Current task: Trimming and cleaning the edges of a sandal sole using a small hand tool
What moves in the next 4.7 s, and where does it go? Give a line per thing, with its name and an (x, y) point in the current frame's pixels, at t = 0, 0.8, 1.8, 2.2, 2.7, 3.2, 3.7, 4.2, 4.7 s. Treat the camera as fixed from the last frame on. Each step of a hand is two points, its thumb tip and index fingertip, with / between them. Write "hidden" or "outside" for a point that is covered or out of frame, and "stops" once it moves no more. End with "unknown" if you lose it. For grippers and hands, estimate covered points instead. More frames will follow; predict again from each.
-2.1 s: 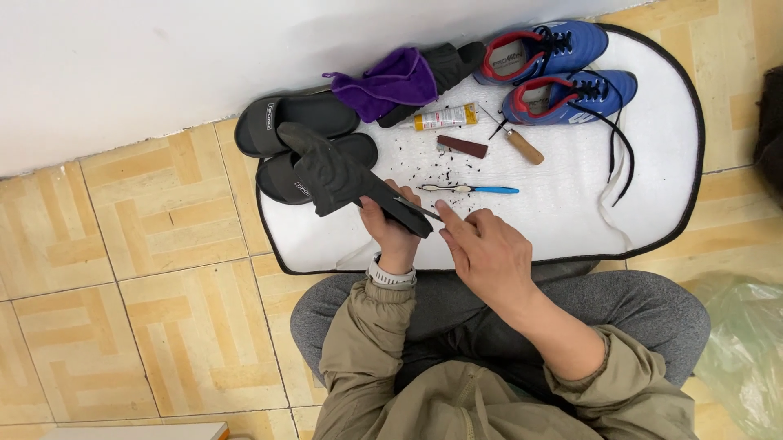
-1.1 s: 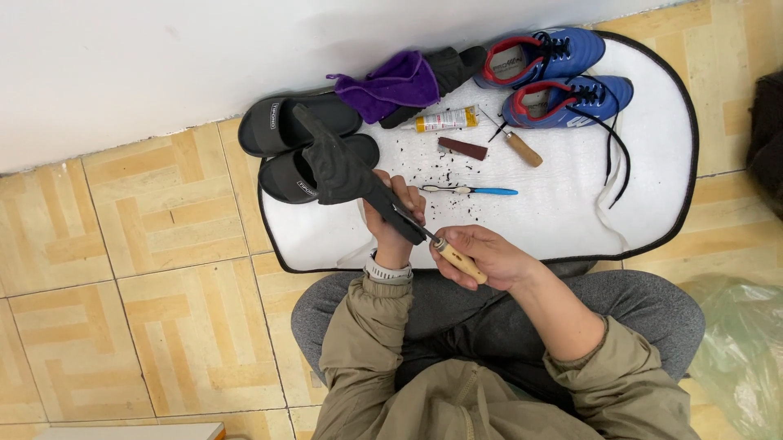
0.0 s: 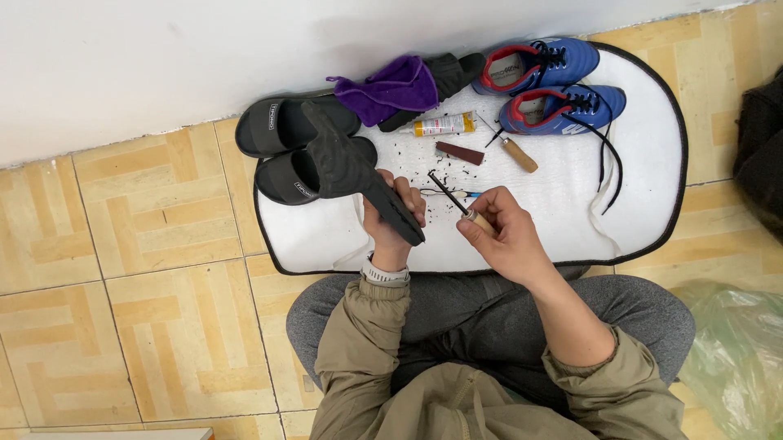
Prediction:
black slide sandal with textured strap: (356, 170) (355, 168) (357, 167) (359, 167) (378, 168) (381, 168) (378, 167) (373, 167) (357, 175)
wooden-handled trimming tool: (470, 214) (490, 209) (450, 251) (453, 246) (451, 236) (452, 236) (450, 236) (448, 232) (442, 239)
left hand: (358, 190)/(387, 186) (356, 185)/(383, 185) (359, 186)/(388, 189) (361, 185)/(389, 191) (380, 186)/(406, 197) (384, 187)/(405, 200) (379, 185)/(401, 199) (377, 185)/(392, 196) (361, 191)/(387, 198)
right hand: (461, 223)/(474, 211) (484, 220)/(499, 206) (447, 258)/(451, 246) (449, 254)/(453, 246) (445, 242)/(454, 234) (446, 237)/(453, 231) (444, 242)/(453, 235) (443, 236)/(451, 229) (442, 249)/(449, 239)

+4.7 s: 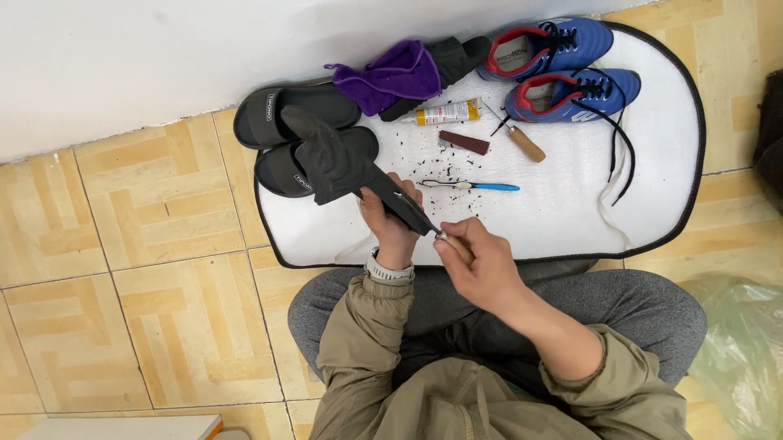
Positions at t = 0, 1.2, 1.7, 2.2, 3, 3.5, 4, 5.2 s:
black slide sandal with textured strap: (351, 169) (350, 166) (367, 164) (356, 165) (363, 164) (365, 160) (365, 156) (348, 167)
wooden-handled trimming tool: (440, 235) (444, 240) (446, 233) (446, 233) (440, 243) (445, 234) (448, 231) (432, 254)
left hand: (356, 186)/(383, 192) (357, 184)/(384, 191) (375, 184)/(395, 193) (363, 181)/(389, 191) (370, 186)/(398, 196) (371, 180)/(394, 191) (369, 174)/(391, 185) (354, 187)/(382, 182)
right hand: (440, 245)/(447, 235) (437, 245)/(443, 238) (440, 237)/(445, 233) (444, 241)/(450, 233) (443, 247)/(441, 243) (438, 237)/(447, 235) (438, 233)/(446, 229) (444, 246)/(434, 250)

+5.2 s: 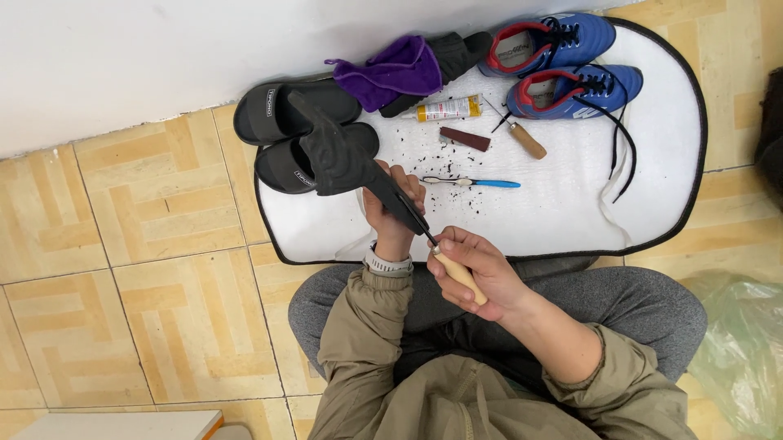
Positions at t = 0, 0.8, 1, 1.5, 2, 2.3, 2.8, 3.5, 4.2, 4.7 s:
black slide sandal with textured strap: (352, 163) (355, 165) (356, 165) (355, 160) (367, 151) (375, 150) (378, 145) stops
wooden-handled trimming tool: (436, 249) (440, 239) (438, 241) (436, 239) (431, 245) (451, 217) (437, 217) (448, 212) (456, 210) (458, 203)
left hand: (358, 182)/(386, 178) (361, 182)/(390, 177) (361, 182)/(389, 177) (358, 182)/(386, 175) (368, 177)/(397, 176) (378, 164)/(392, 169) (379, 159)/(400, 174) stops
right hand: (448, 242)/(438, 246) (437, 247)/(446, 240) (442, 245)/(443, 248) (446, 235)/(444, 240) (441, 240)/(425, 250) (438, 231)/(464, 206) (447, 210)/(439, 222) (439, 222)/(454, 208) (471, 195)/(451, 209) (455, 207)/(455, 203)

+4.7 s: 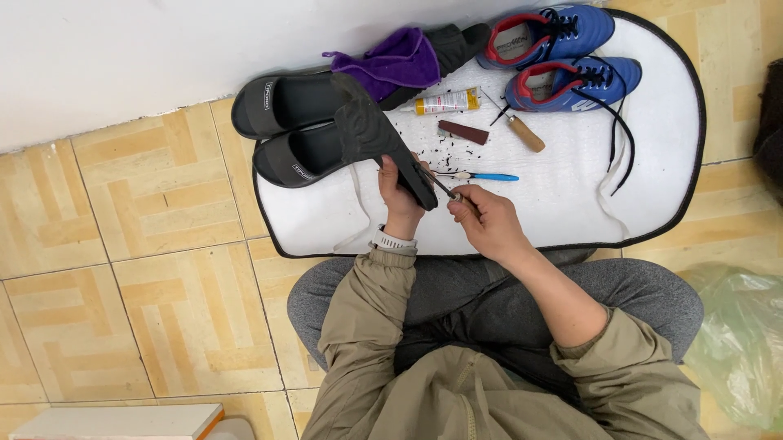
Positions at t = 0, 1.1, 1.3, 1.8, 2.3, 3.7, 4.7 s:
black slide sandal with textured strap: (379, 138) (376, 141) (378, 139) (398, 145) (379, 140) (372, 144) (381, 148)
wooden-handled trimming tool: (455, 197) (488, 179) (490, 185) (483, 180) (482, 196) (463, 226) (466, 220)
left hand: (379, 155)/(401, 165) (378, 158)/(403, 166) (382, 160)/(408, 162) (401, 168)/(421, 153) (375, 157)/(405, 164) (371, 162)/(399, 167) (386, 164)/(409, 177)
right hand: (452, 200)/(452, 197) (500, 180)/(486, 186) (490, 191)/(487, 187) (489, 188)/(482, 171) (482, 196)/(476, 185) (460, 228)/(451, 214) (459, 228)/(462, 219)

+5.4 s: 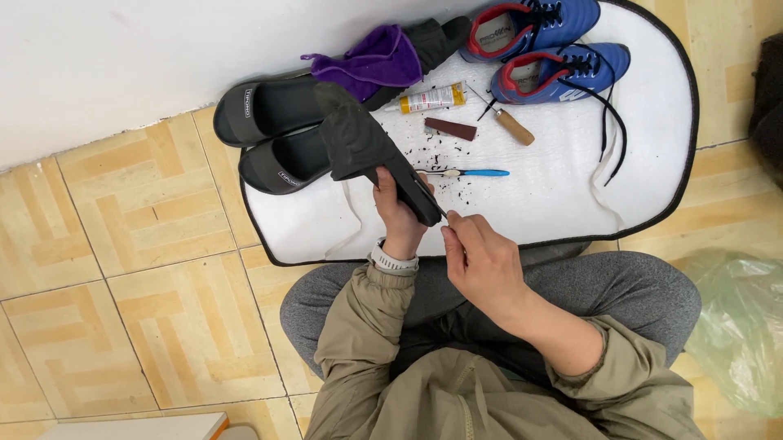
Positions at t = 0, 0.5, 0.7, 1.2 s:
black slide sandal with textured strap: (371, 152) (364, 149) (356, 145) (363, 146)
left hand: (377, 168)/(396, 182) (366, 166)/(389, 177) (359, 162)/(384, 175) (366, 163)/(391, 175)

